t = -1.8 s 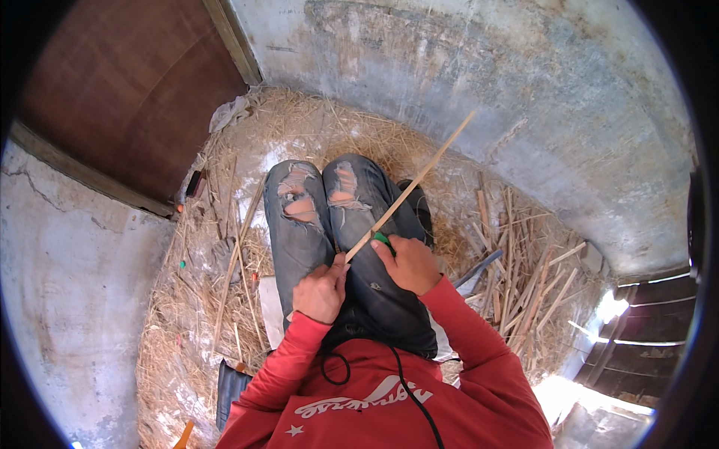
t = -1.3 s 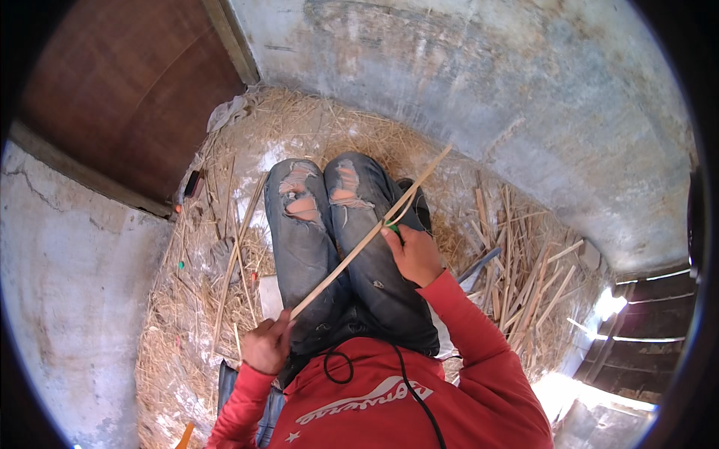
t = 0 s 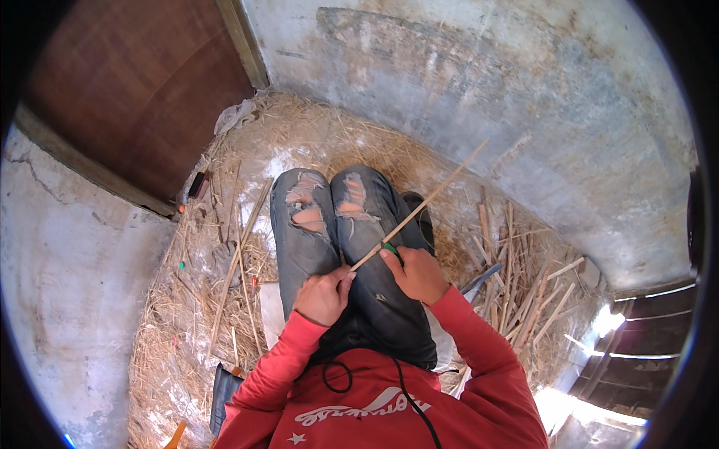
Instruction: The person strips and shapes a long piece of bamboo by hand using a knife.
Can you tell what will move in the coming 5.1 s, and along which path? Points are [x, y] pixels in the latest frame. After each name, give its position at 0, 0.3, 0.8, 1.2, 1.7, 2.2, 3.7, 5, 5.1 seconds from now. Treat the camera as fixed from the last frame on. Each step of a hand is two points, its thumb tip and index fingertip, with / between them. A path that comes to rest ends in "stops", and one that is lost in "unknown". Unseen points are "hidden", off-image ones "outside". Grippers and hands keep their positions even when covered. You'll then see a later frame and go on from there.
long thin bamboo strip: [422, 205] [410, 213] [367, 276] [392, 222] [417, 206] [386, 234] [373, 242] [420, 189] [420, 189]
green-handled utility knife: [390, 249] [387, 249] [493, 213] [399, 246] [385, 249] [386, 244] [420, 204] [413, 247] [417, 232]
left hand: [350, 276]/[348, 272] [336, 290]/[334, 281] [265, 354]/[265, 346] [306, 308]/[302, 302] [342, 283]/[336, 276] [299, 323]/[294, 313] [285, 320]/[284, 315] [357, 264]/[352, 263] [358, 265]/[352, 263]
right hand: [384, 254]/[400, 266] [383, 250]/[399, 263] [490, 207]/[484, 225] [397, 251]/[409, 260] [378, 257]/[396, 264] [384, 246]/[402, 257] [424, 199]/[422, 214] [406, 227]/[409, 254] [400, 230]/[404, 245]

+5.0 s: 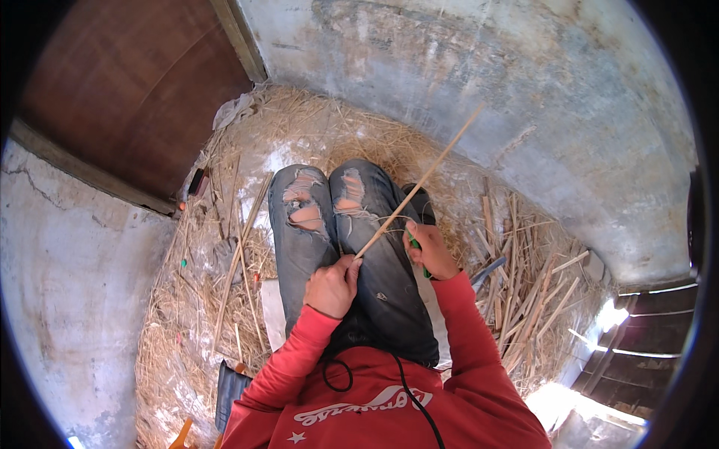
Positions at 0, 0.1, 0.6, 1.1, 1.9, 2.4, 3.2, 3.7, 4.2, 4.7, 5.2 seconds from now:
long thin bamboo strip: [421, 183] [421, 183] [420, 182] [421, 183] [421, 183] [410, 192] [420, 198] [423, 193] [359, 263] [380, 237] [421, 193]
green-handled utility knife: [415, 244] [419, 228] [427, 229] [431, 229] [395, 234] [387, 233] [409, 247] [390, 244] [415, 228] [440, 211] [394, 237]
left hand: [357, 262]/[352, 261] [358, 263]/[352, 260] [357, 262]/[351, 259] [356, 262]/[350, 259] [357, 264]/[350, 260] [341, 278]/[335, 268] [340, 286]/[336, 279] [352, 279]/[346, 269] [270, 343]/[268, 333] [294, 323]/[293, 320] [352, 272]/[350, 269]
right hand: [407, 223]/[410, 250] [401, 226]/[405, 241] [411, 234]/[415, 232] [413, 231]/[418, 224] [390, 240]/[399, 243] [384, 237]/[392, 241] [407, 252]/[413, 249] [385, 251]/[396, 253] [439, 204]/[441, 210] [439, 213]/[442, 218] [389, 244]/[401, 251]

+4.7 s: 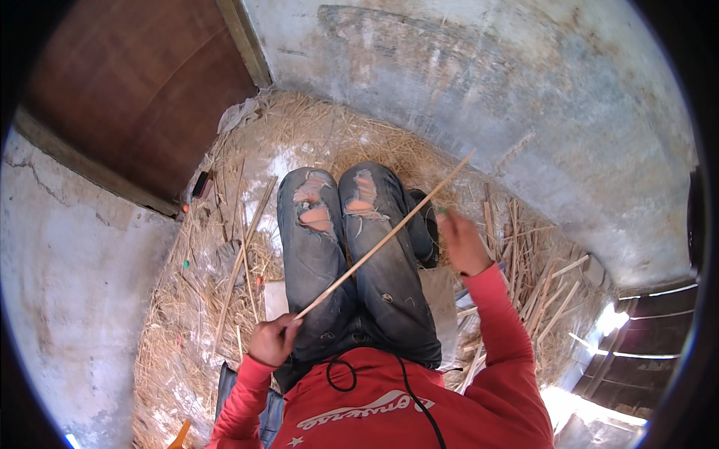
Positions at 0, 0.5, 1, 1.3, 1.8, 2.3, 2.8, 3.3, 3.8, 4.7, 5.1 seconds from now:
long thin bamboo strip: [384, 239] [425, 196] [374, 249] [341, 269] [389, 77] [331, 53] [333, 104] [345, 129] [330, 125] [385, 143] [362, 121]
green-handled utility knife: [443, 213] [398, 239] [423, 207] [422, 177] [408, 67] [340, 55] [337, 124] [334, 138] [331, 151] [378, 111] [399, 95]
left hand: [298, 324]/[298, 321] [357, 273]/[355, 270] [293, 332]/[290, 326] [255, 353]/[257, 345] [343, 236]/[350, 214] [317, 120]/[331, 104] [322, 138]/[330, 128] [321, 174]/[337, 162] [313, 167]/[327, 156] [329, 201]/[349, 190] [332, 186]/[343, 167]
right hand: [442, 215]/[445, 221] [393, 246]/[404, 253] [426, 206]/[429, 214] [501, 173]/[493, 184] [372, 74]/[366, 78] [327, 63]/[332, 72] [334, 127]/[342, 128] [414, 61]/[418, 78] [331, 147]/[352, 154] [457, 70]/[456, 89] [379, 97]/[377, 98]

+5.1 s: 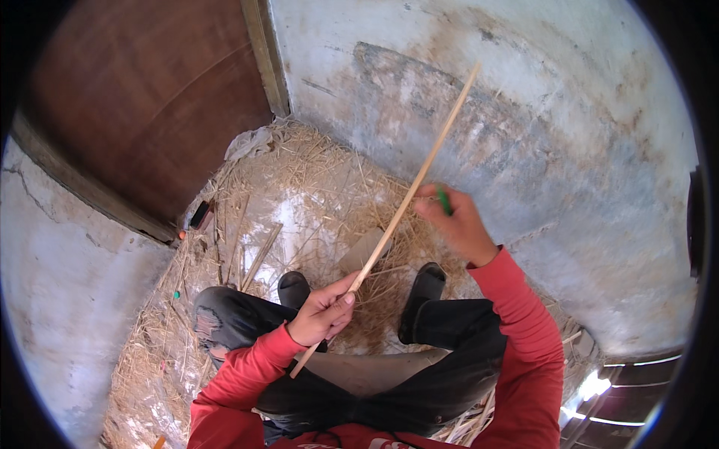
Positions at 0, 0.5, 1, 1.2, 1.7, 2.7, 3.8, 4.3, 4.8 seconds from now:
long thin bamboo strip: [394, 221] [363, 213] [350, 228] [350, 240] [359, 232] [374, 253] [390, 230] [364, 213] [356, 231]
green-handled utility knife: [444, 201] [366, 260] [357, 260] [382, 210] [362, 261] [426, 188] [430, 196] [370, 246] [351, 278]
left hand: [351, 296]/[364, 270] [338, 281]/[348, 255] [330, 277]/[340, 255] [331, 282]/[343, 260] [333, 281]/[348, 261] [346, 302]/[360, 280] [345, 303]/[366, 285] [330, 286]/[351, 269] [334, 287]/[351, 275]
right hand: [421, 203]/[417, 196] [356, 275]/[368, 264] [348, 271]/[366, 263] [373, 220]/[385, 222] [360, 269]/[369, 260] [425, 190]/[426, 191] [405, 201]/[408, 210] [355, 261]/[366, 253] [347, 288]/[362, 278]

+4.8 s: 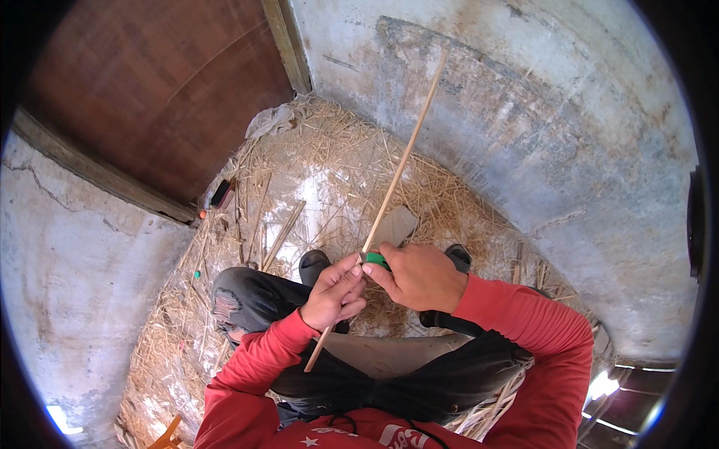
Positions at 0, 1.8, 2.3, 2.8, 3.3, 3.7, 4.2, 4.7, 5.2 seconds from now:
long thin bamboo strip: [382, 210] [422, 227] [386, 198] [389, 218] [408, 244] [434, 222] [398, 197] [379, 208] [415, 247]
green-handled utility knife: [375, 259] hidden [388, 249] [401, 212] [487, 180] [532, 163] [426, 173] [384, 231] [494, 147]
left hand: [358, 269]/[376, 256] [364, 298]/[386, 286] [359, 268]/[372, 247] [363, 281]/[375, 260] [368, 307]/[381, 284] [375, 301]/[386, 278] [370, 272]/[375, 245] [362, 264]/[369, 239] [381, 297]/[392, 273]
right hand: [371, 270]/[387, 259] [538, 148]/[531, 162] [392, 258]/[395, 245] [402, 223]/[408, 219] [485, 153]/[483, 153] [533, 149]/[524, 162] [422, 186]/[425, 193] [382, 239]/[392, 231] [490, 145]/[492, 155]

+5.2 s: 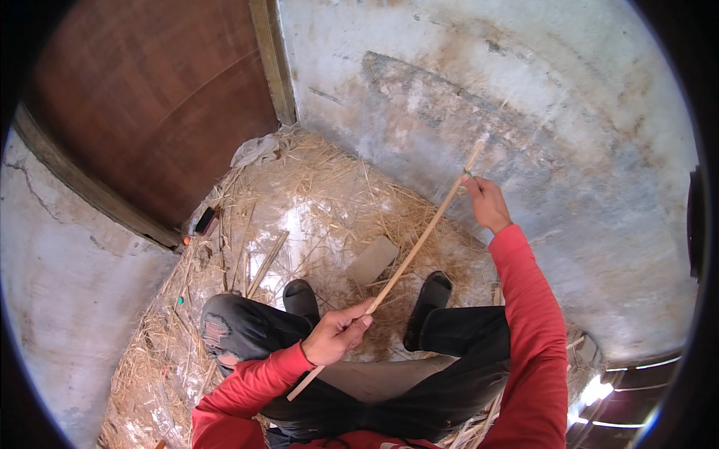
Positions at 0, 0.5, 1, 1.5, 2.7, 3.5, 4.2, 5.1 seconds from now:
long thin bamboo strip: [399, 273] [402, 255] [403, 249] [375, 232] [395, 276] [378, 247] [377, 235] [361, 246]
green-handled utility knife: [471, 176] [527, 194] [442, 202] [397, 237] [488, 163] [491, 195] [393, 240] [364, 277]
left hand: [367, 321]/[377, 298] [362, 324]/[373, 298] [371, 309]/[386, 292] [356, 286]/[367, 264] [364, 323]/[376, 297] [356, 302]/[365, 275] [356, 294]/[366, 274] [345, 294]/[352, 271]
right hand: [467, 174]/[469, 184] [515, 189]/[512, 203] [421, 209]/[423, 222] [382, 247]/[387, 248] [478, 171]/[479, 181] [473, 193]/[471, 199] [391, 249]/[395, 250] [362, 286]/[376, 282]

